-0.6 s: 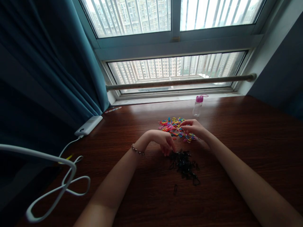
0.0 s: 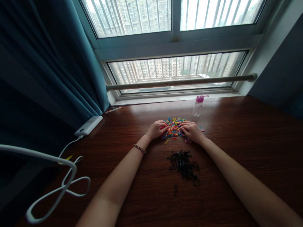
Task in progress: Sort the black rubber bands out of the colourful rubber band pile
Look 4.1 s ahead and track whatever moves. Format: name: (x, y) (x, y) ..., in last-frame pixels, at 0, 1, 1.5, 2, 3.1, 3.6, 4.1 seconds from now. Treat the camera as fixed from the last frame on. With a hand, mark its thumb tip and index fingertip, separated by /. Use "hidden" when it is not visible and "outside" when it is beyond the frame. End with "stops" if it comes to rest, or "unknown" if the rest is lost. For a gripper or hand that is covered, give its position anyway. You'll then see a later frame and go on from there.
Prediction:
left hand: (169, 128)/(169, 129) (172, 130)/(174, 130) (171, 129)/(174, 130) (166, 124)/(168, 124) (158, 124)/(158, 125) (166, 129)/(166, 129) (160, 124)/(163, 122)
right hand: (181, 129)/(178, 128) (179, 130)/(175, 125) (179, 130)/(175, 128) (181, 127)/(177, 125) (182, 157)/(176, 156) (178, 131)/(178, 124) (181, 129)/(180, 127)

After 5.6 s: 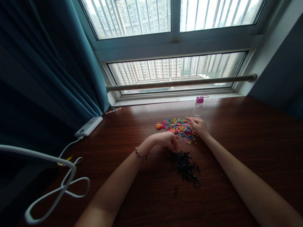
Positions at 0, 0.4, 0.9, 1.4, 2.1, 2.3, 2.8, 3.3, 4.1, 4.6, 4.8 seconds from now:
left hand: (175, 153)/(177, 153) (170, 130)/(168, 128) (170, 126)/(165, 125) (169, 129)/(167, 119) (170, 124)/(169, 119) (167, 121)/(166, 119) (163, 118)/(164, 119) (159, 117)/(162, 118) (163, 122)/(164, 121) (164, 124)/(163, 125) (163, 123)/(162, 125)
right hand: (190, 120)/(187, 120) (186, 123)/(187, 122) (182, 129)/(181, 129) (182, 125)/(183, 125) (186, 120)/(186, 120) (188, 118)/(188, 118) (186, 119)/(184, 117) (179, 133)/(177, 129) (186, 125)/(182, 122) (196, 124)/(193, 124) (198, 123)/(196, 123)

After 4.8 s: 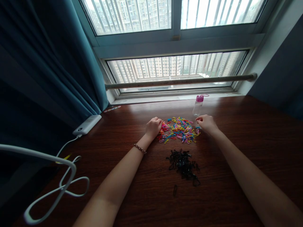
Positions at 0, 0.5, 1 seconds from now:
left hand: (163, 122)/(161, 124) (167, 122)/(169, 121) (169, 123)/(172, 120)
right hand: (198, 122)/(195, 121) (186, 122)/(183, 122) (182, 123)/(176, 124)

